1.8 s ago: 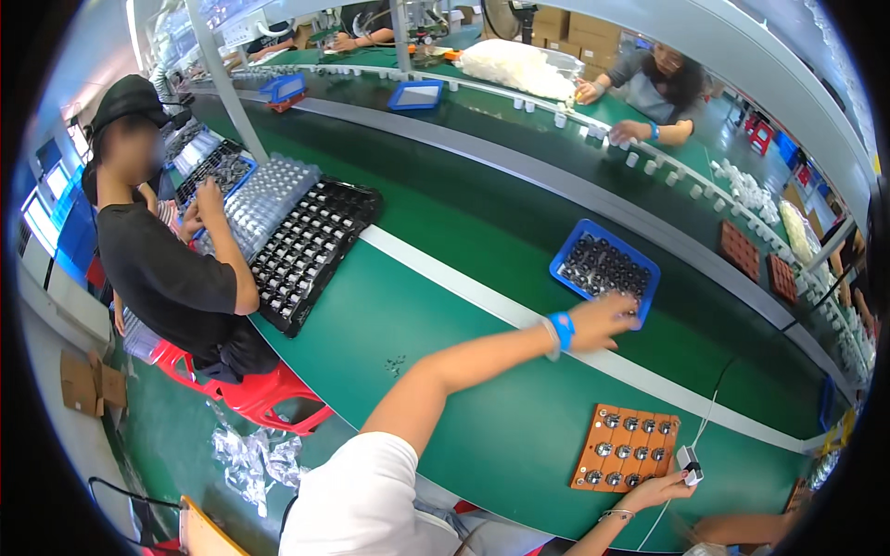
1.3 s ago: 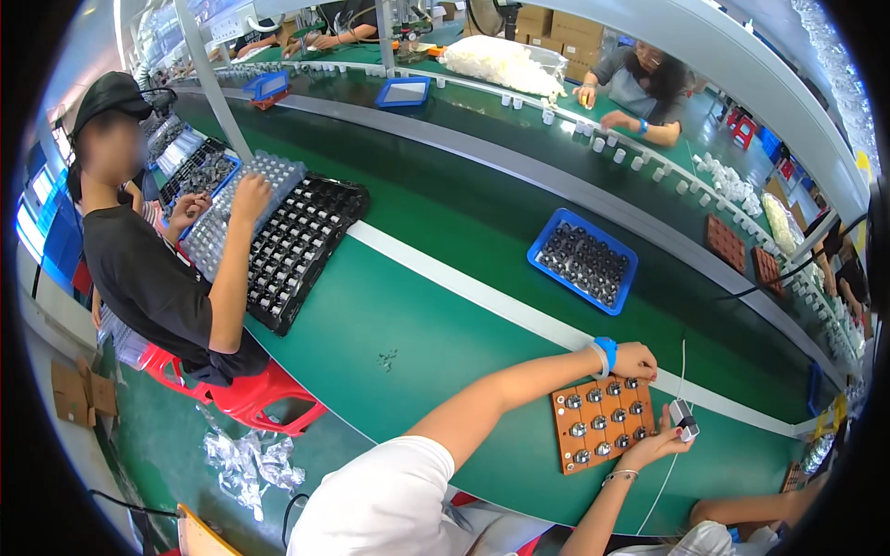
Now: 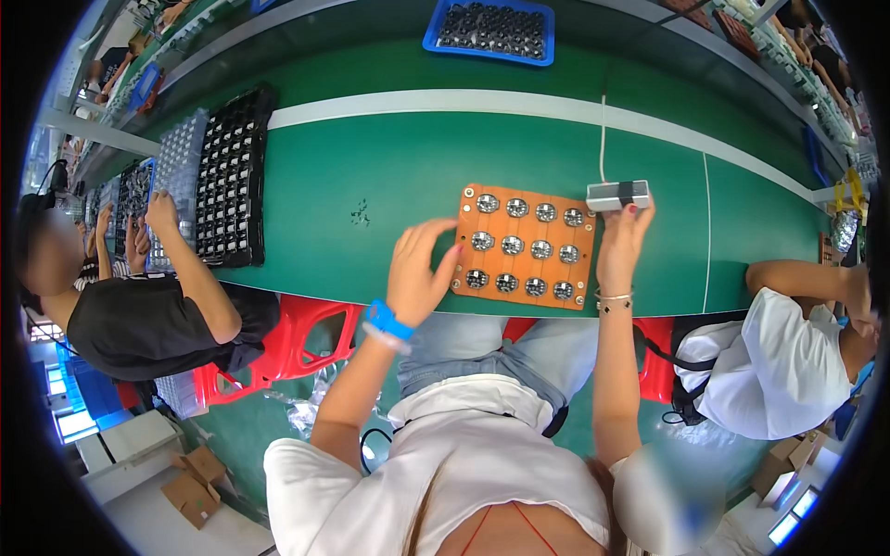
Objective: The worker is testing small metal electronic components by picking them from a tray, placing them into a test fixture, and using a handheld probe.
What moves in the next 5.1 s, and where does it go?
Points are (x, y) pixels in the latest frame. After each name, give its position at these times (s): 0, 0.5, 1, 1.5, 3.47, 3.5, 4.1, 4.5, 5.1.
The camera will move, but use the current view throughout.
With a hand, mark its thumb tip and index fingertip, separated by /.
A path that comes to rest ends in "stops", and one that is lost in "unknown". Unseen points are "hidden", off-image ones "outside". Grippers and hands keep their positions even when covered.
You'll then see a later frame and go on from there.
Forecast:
white handheld test probe with cable: (617, 196) (554, 211) (582, 209) (567, 214) (602, 220) (602, 219) (600, 224) (637, 224) (626, 226)
small round metal component: (487, 203) (509, 210) (494, 204) stops
small round metal component: (547, 213) (547, 213) (547, 213) hidden (547, 220) (548, 221) (571, 221) hidden hidden
left hand: (459, 251)/(454, 222) (504, 227)/(507, 190) (501, 222)/(508, 179) (519, 216)/(523, 179) (541, 221)/(543, 218) (544, 221)/(546, 217) (568, 231)/(572, 215) (559, 220)/(574, 190) (575, 232)/(578, 224)
right hand: (634, 205)/(639, 184) (543, 231)/(556, 192) (569, 223)/(583, 195) (560, 230)/(569, 200) (591, 233)/(609, 205) (591, 233)/(608, 205) (588, 237)/(605, 208) (621, 236)/(640, 212) (613, 240)/(630, 215)

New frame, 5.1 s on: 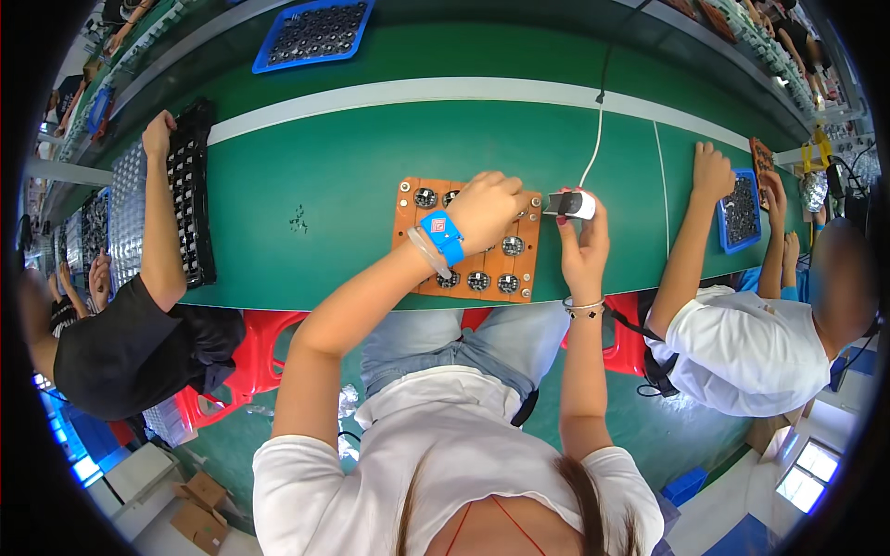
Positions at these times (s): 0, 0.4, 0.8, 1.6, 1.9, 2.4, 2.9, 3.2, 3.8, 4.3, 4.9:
white handheld test probe with cable: (570, 204) (571, 211) (570, 208) (573, 209) (591, 230) (554, 239) (594, 239) (549, 242) (543, 238) stops
small round metal component: (519, 211) (519, 211) (523, 203) (537, 205) (529, 203) (516, 202) stops
small round metal component: (512, 246) (512, 246) (512, 246) (512, 246) (512, 246) (529, 239) (511, 239) stops
left hand: (516, 215)/(519, 207) (511, 215)/(532, 200) (507, 210)/(532, 190) (532, 213)/(538, 187) (517, 226)/(518, 204) (520, 249)/(520, 237) (502, 248)/(510, 218) (479, 244)/(488, 222) (479, 243)/(490, 232) stops
right hand: (558, 220)/(574, 192) (559, 223)/(576, 196) (556, 222)/(574, 194) (564, 222)/(584, 195) (577, 242)/(597, 217) (550, 252)/(560, 225) (576, 252)/(595, 226) (545, 251)/(554, 225) (538, 251)/(546, 224) unknown

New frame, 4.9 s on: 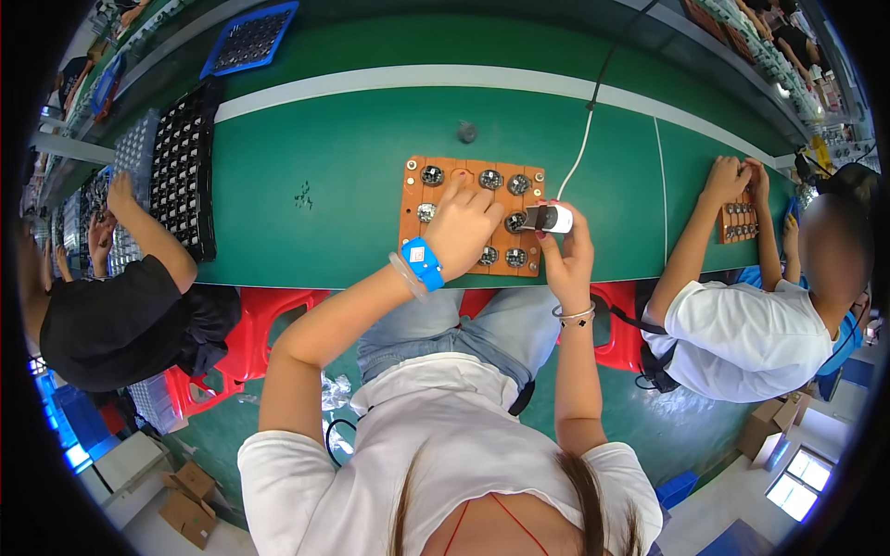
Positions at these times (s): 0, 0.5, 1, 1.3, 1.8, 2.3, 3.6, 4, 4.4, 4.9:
white handheld test probe with cable: (548, 218) (540, 220) (564, 220) (538, 220) (510, 221) (538, 215) (522, 229) (485, 257) (507, 250) (510, 258)
small round metal component: hidden hidden hidden hidden hidden hidden (426, 250) (447, 252) (429, 246) (425, 246)
left hand: (481, 222)/(488, 216) (509, 227)/(510, 208) (464, 232)/(465, 211) (454, 224)/(457, 217) (477, 230)/(475, 210) (448, 231)/(445, 201) (431, 256)/(421, 238) (434, 268)/(431, 257) (431, 263)/(432, 236) (458, 268)/(456, 258)
right hand: (538, 231)/(551, 203) (532, 232)/(542, 202) (550, 233)/(567, 204) (529, 232)/(540, 203) (509, 233)/(515, 201) (526, 230)/(544, 197) (508, 243)/(527, 208) (480, 269)/(482, 238) (494, 263)/(505, 231) (504, 269)/(509, 240)

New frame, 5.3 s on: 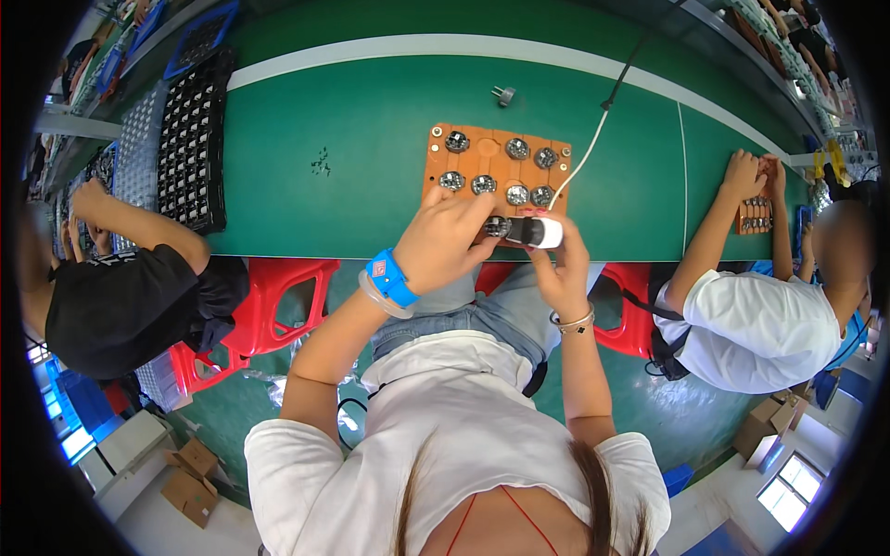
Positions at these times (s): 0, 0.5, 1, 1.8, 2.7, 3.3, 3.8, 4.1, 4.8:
white handheld test probe with cable: (535, 232) (561, 233) (582, 231) (572, 238) (591, 196) (573, 205) (573, 214) (562, 219) (574, 225)
orange twelve-slot fixture board: (496, 188) (496, 188) (496, 188) (496, 188) (496, 188) (484, 186) (491, 73) (504, 26) outside
orange twelve-slot fixture board: (755, 214) (755, 214) (755, 214) (755, 214) (755, 214) (755, 214) (755, 214) (755, 214) (666, 159)
small round metal component: (505, 96) (505, 96) (505, 96) (505, 96) (488, 108) (478, 146) hidden hidden hidden
small round metal component: (496, 227) hidden hidden (465, 219) (465, 219) (465, 219) hidden hidden hidden
small round metal component: hidden (517, 228) hidden hidden (499, 226) (499, 226) hidden hidden hidden
left hand: (489, 236)/(494, 215) (510, 237)/(510, 233) (512, 239)/(513, 229) (544, 243)/(545, 224) (492, 119)/(499, 102) (477, 247)/(470, 175) (495, 118)/(474, 52) (504, 51)/outside (665, 129)/(670, 132)
right hand: (530, 244)/(542, 213) (556, 244)/(567, 215) (565, 243)/(582, 215) (563, 247)/(573, 221) (578, 202)/(600, 191) (556, 209)/(582, 196) (558, 215)/(587, 205) (551, 220)/(576, 209) (560, 225)/(592, 218)

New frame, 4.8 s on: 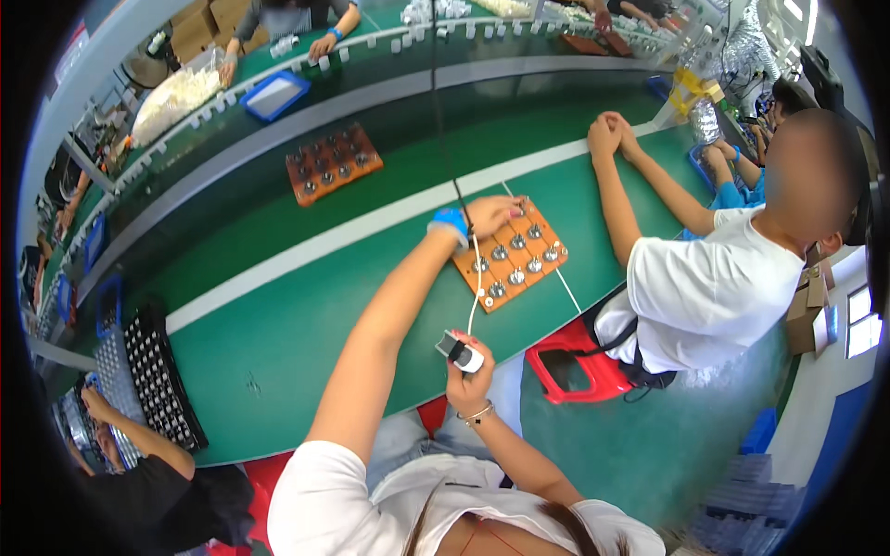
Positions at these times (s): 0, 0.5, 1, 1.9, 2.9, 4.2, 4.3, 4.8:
white handheld test probe with cable: (460, 353) (496, 366) (540, 334) (423, 287) (401, 307) (417, 299) (446, 276) (441, 292)
orange twelve-slot fixture board: (509, 254) (512, 260) (460, 276) (373, 363) (380, 360) stops
small round metal component: hidden hidden (498, 242) (328, 346) stops
small round metal component: hidden hidden (495, 264) (349, 336) stops
small round metal component: hidden hidden (496, 286) (384, 322) (384, 322) (382, 322) stops
small round metal component: hidden hidden (496, 310) (413, 308) stops
small round metal component: hidden hidden (465, 305) (419, 341) stops
small round metal component: hidden hidden (467, 282) (398, 351) (398, 351) (398, 351) (398, 351) hidden
small round metal component: hidden hidden (469, 259) (372, 363) (372, 363) hidden hidden hidden
small round metal component: hidden hidden (469, 237) (340, 375) stops
small round metal component: hidden hidden (443, 232) (368, 400) (368, 400) (368, 400) (368, 400) hidden
left hand: (513, 215)/(522, 212) (523, 210)/(543, 203) (441, 226)/(445, 220) (337, 363)/(330, 346) (354, 340)/(343, 314) (390, 327)/(380, 295) (388, 327)/(381, 297) (419, 318)/(412, 288)
right hand: (450, 358)/(472, 341) (480, 371)/(506, 356) (525, 341)/(550, 330) (422, 303)/(424, 274) (403, 320)/(397, 296) (423, 310)/(418, 282) (441, 294)/(441, 264) (441, 308)/(436, 279)

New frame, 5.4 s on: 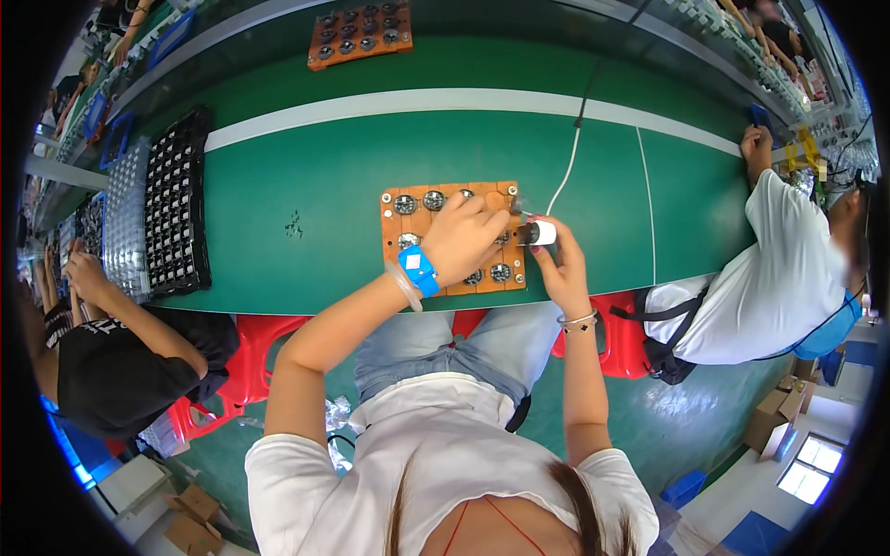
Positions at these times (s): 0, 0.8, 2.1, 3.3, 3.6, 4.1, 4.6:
white handheld test probe with cable: (537, 234) (535, 233) (531, 232) (448, 247) (457, 246) (505, 237) (464, 280)
small round metal component: (502, 236) hidden (468, 255) stops
small round metal component: hidden (504, 234) (470, 237) stops
small round metal component: (407, 242) (407, 242) hidden (416, 246) (432, 247) (407, 241) (410, 240)
left hand: (501, 245)/(499, 231) (496, 249)/(496, 228) (449, 247)/(449, 217) (410, 260)/(405, 230) (426, 259)/(417, 220) (415, 253)/(405, 213) (430, 294)/(423, 270)
right hand: (534, 248)/(538, 219) (530, 246)/(538, 215) (523, 248)/(536, 216) (463, 261)/(454, 229) (465, 261)/(458, 229) (491, 253)/(505, 219) (468, 289)/(462, 262)

